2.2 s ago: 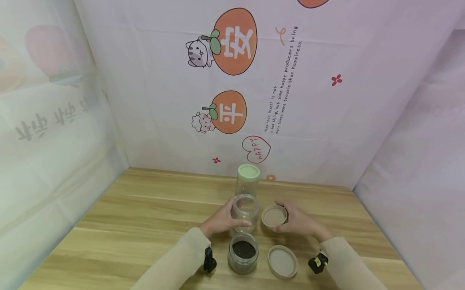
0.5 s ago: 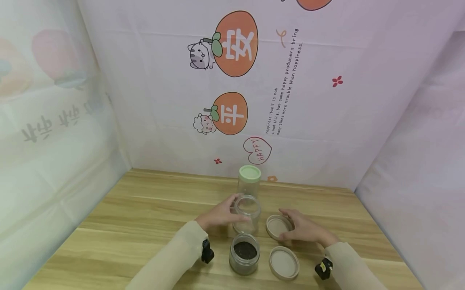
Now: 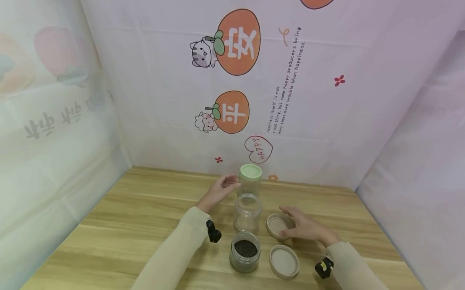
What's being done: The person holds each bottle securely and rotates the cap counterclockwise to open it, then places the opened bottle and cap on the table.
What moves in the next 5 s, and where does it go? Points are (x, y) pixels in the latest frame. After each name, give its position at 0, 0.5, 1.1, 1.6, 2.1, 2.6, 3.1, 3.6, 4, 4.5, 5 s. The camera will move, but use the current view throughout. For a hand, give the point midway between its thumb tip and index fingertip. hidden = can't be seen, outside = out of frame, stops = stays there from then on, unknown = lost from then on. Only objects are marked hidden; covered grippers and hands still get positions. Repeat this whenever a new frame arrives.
left hand: (242, 180) (249, 176) (255, 177) stops
right hand: (285, 220) (286, 219) (285, 211) (266, 177) (253, 171) stops

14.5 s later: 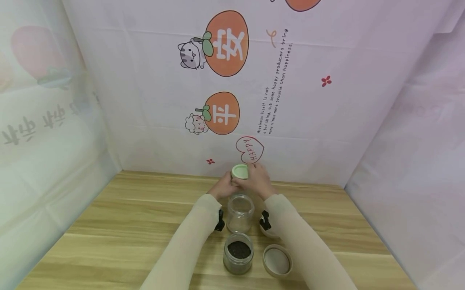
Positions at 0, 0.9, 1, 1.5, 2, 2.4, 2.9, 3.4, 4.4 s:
light green bottle cap: (241, 172) (241, 172) (241, 171) (241, 171) (241, 168) (241, 167) (247, 164) (260, 167) (271, 191)
right hand: (244, 172) (243, 173) (244, 172) (243, 172) (243, 170) (244, 167) (247, 163) (260, 167) (275, 191)

